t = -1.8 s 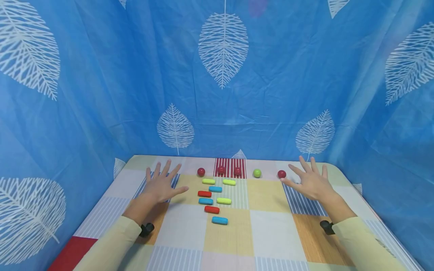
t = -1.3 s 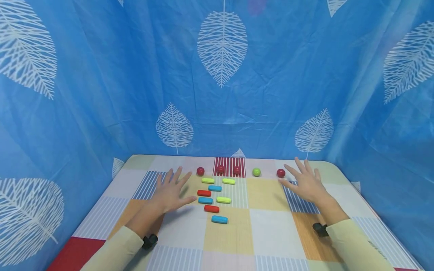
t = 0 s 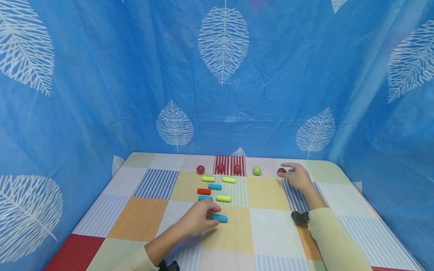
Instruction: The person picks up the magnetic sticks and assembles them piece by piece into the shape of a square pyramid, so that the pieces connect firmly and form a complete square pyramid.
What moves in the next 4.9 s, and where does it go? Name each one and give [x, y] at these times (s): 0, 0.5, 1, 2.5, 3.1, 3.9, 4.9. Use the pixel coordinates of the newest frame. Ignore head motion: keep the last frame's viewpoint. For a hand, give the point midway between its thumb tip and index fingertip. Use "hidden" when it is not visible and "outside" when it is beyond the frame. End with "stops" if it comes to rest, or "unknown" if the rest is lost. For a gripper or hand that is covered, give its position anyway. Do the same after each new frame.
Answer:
blue magnetic stick: [219, 218] [220, 219] [221, 220] [234, 208] [242, 209] [249, 215] [254, 209]
red magnetic ball: [281, 172] [281, 172] [282, 173] [274, 186] [267, 204] [261, 215] [266, 209]
left hand: [222, 219] [222, 223] [223, 224] [237, 211] [245, 212] [251, 217] [233, 177]
right hand: [282, 170] [282, 172] [283, 172] [274, 186] [268, 206] [263, 218] [266, 212]

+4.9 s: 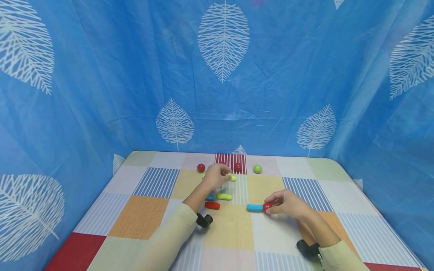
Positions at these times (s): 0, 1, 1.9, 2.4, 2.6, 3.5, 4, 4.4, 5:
blue magnetic stick: [255, 208] [256, 204] [257, 204] [256, 203] [256, 204] [256, 206] [256, 206] [256, 206] [263, 201]
red magnetic ball: [222, 166] [222, 166] [224, 170] [232, 182] [237, 189] [243, 205] [243, 204] [243, 205] [253, 196]
left hand: [233, 176] [226, 165] [227, 170] [236, 182] [241, 191] [247, 206] [231, 206] [217, 210] [222, 208]
right hand: [267, 210] [268, 206] [269, 206] [269, 206] [269, 205] [268, 208] [262, 202] [254, 206] [262, 201]

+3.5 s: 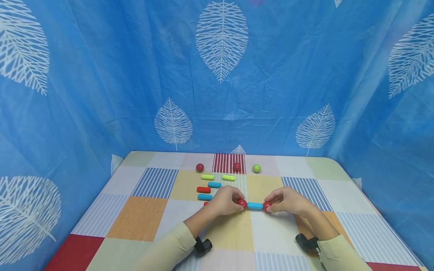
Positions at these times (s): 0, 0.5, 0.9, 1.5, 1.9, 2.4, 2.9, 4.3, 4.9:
blue magnetic stick: [255, 206] [255, 206] [255, 206] [263, 201] [265, 199] stops
red magnetic ball: [242, 205] [242, 204] [242, 205] [252, 196] [257, 190] [262, 189] stops
red magnetic stick: [210, 205] [211, 206] [211, 206] [216, 204] [223, 200] [232, 195] [237, 192] [254, 190] [254, 190]
left hand: [246, 206] [230, 206] [216, 211] [221, 208] [228, 204] [236, 199] [242, 195] [257, 191] [252, 190]
right hand: [267, 208] [261, 202] [253, 206] [261, 201] [263, 198] [264, 200] stops

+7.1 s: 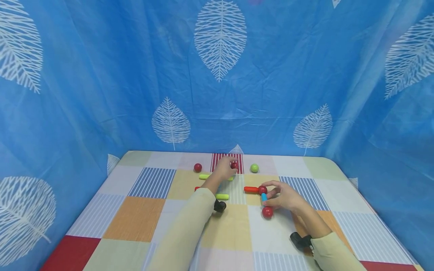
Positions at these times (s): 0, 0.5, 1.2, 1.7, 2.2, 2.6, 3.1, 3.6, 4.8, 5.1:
blue magnetic stick: [264, 199] [265, 200] [264, 199] [265, 200] [265, 200] [265, 201] [265, 203] [260, 213] [251, 219] [251, 220]
red magnetic ball: [267, 212] [268, 212] [268, 212] [268, 212] [267, 212] [268, 213] [266, 215] [252, 223] [237, 218] [237, 218]
red magnetic ball: [262, 190] [262, 190] [262, 190] [263, 190] [263, 190] [262, 190] [263, 192] [265, 203] [265, 220] [265, 220]
red magnetic stick: [251, 190] [251, 190] [251, 189] [251, 190] [251, 190] [251, 191] [252, 192] [255, 196] [262, 206] [262, 206]
red magnetic ball: [235, 166] [235, 169] [241, 173] [239, 183] [238, 189] [239, 190] [241, 190] [246, 189] [261, 196] [260, 196]
left hand: [239, 165] [238, 168] [244, 174] [244, 184] [242, 190] [242, 190] [241, 195] [247, 217] [242, 221] [241, 218]
right hand: [264, 196] [264, 196] [264, 196] [264, 196] [264, 196] [264, 192] [265, 193] [265, 205] [265, 222] [265, 220]

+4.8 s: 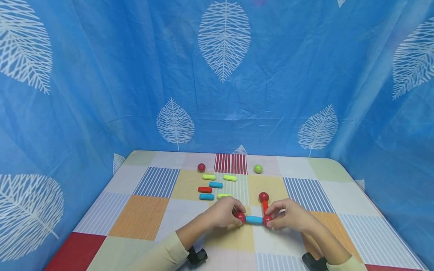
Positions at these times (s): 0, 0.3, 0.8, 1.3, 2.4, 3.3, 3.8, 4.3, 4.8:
yellow-green magnetic stick: [224, 196] [224, 196] [224, 196] [225, 197] [235, 195] [250, 195] stops
left hand: [245, 222] [244, 219] [231, 197] [228, 197] [239, 198] [254, 199] [258, 195] [259, 171] [260, 168]
right hand: [268, 223] [268, 221] [269, 201] [263, 196] stops

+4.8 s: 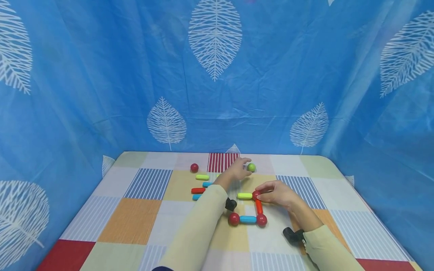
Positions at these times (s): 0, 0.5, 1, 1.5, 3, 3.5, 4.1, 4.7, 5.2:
green magnetic ball: [252, 167] [252, 171] [251, 173] [247, 176] [231, 194] stops
left hand: [253, 167] [256, 172] [255, 174] [252, 177] [235, 195] [237, 198] [216, 189] [207, 199] [206, 203]

